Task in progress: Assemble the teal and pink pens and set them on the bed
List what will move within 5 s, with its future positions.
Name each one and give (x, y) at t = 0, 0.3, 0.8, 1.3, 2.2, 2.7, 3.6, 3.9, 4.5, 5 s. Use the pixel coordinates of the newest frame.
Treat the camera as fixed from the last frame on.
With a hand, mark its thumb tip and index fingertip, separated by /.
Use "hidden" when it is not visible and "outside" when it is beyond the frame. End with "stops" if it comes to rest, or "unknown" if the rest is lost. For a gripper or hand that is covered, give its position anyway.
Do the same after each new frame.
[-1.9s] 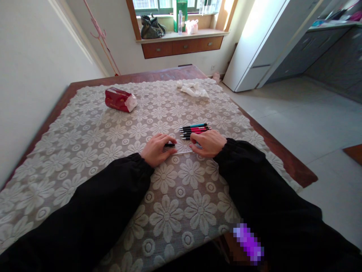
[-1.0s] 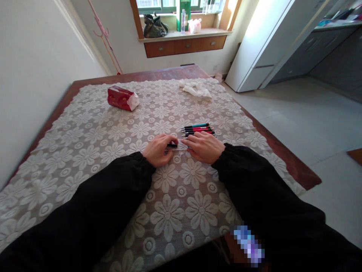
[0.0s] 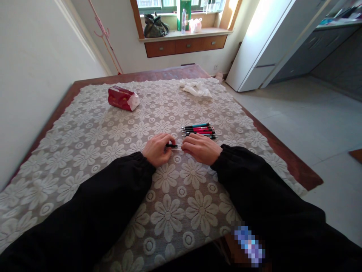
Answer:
black pen grip section: (172, 146) (172, 145) (172, 145) (172, 146) (175, 146) (173, 141) stops
left hand: (168, 149)/(174, 146) (169, 147)/(176, 142) (171, 147)/(176, 143) (172, 148)/(175, 146) (177, 148)/(180, 146) (173, 143)/(177, 141) (176, 149)/(176, 149) (175, 148)/(175, 148) (175, 143)/(177, 143) (175, 143)/(177, 143)
right hand: (183, 150)/(182, 151) (183, 148)/(182, 147) (184, 146)/(183, 147) (184, 147)/(184, 148) (181, 148)/(183, 149) (183, 145)/(182, 145) (187, 149)/(187, 150) (191, 147)/(191, 148) (190, 143)/(191, 145) (190, 141)/(190, 143)

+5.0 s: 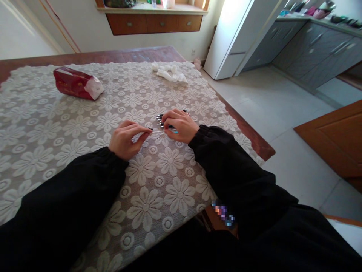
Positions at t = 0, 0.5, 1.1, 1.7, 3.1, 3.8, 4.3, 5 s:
thin white ink refill: (158, 136) (158, 136) (158, 136) (159, 136) (164, 128) stops
right hand: (166, 130)/(166, 132) (161, 133)/(162, 134) (161, 129)/(155, 132) (161, 134)/(161, 135) (160, 128)/(161, 126) (158, 132)/(160, 130) (158, 133)/(159, 130) (168, 136)/(166, 132)

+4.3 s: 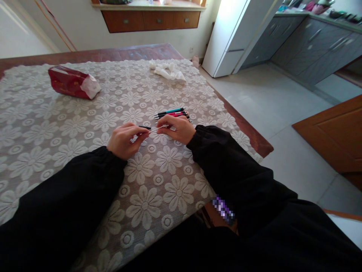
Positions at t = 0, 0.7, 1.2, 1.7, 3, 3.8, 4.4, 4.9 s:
teal pen barrel: (170, 132) (170, 132) (173, 129) (175, 118) (161, 133) (158, 135) stops
thin white ink refill: (161, 128) (161, 127) (162, 126) (162, 124) (154, 134) stops
right hand: (156, 131)/(157, 128) (166, 135)/(164, 130) (171, 131)/(169, 130) (171, 121)/(170, 120) (157, 135)/(155, 132) (154, 138)/(160, 136) stops

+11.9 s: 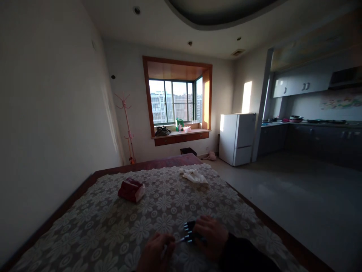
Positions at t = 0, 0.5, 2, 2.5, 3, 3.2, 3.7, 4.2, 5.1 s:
teal pen barrel: (191, 237) (204, 240) hidden hidden hidden hidden hidden hidden hidden
bunch of teal and pink pens: (191, 229) (196, 231) (179, 265) (140, 223) (129, 219) (127, 216) (120, 213) (128, 224) (128, 220)
left hand: (173, 245)/(175, 245) (173, 249)/(175, 254) outside/(183, 232) (155, 218)/(149, 223) (143, 212)/(137, 222) (140, 213)/(136, 221) (136, 212)/(131, 221) (122, 238)/(132, 217) (142, 219)/(136, 207)
right hand: (197, 241)/(194, 239) (208, 246)/(200, 238) outside/(175, 263) (184, 254)/(180, 231) (184, 254)/(180, 240) (183, 254)/(180, 241) (183, 257)/(179, 246) (181, 262)/(178, 250) (182, 265)/(179, 255)

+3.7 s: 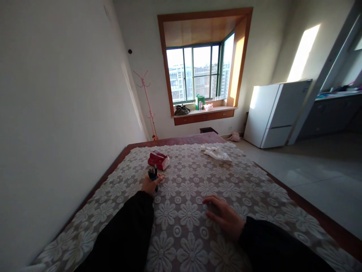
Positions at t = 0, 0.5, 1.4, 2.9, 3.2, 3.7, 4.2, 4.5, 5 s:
bunch of teal and pink pens: (153, 175) (159, 183) (159, 180) (157, 187) (158, 184) stops
left hand: (164, 176)/(160, 182) (155, 192)/(161, 180) (169, 182)/(163, 173) (154, 205)/(160, 186) (152, 195)/(157, 181) (154, 192)/(151, 174) (143, 182)/(143, 170) (142, 182)/(142, 169) (147, 175)/(151, 167)
right hand: (207, 213)/(202, 205) (205, 216)/(202, 208) (206, 218)/(203, 211) (205, 219)/(202, 214) stops

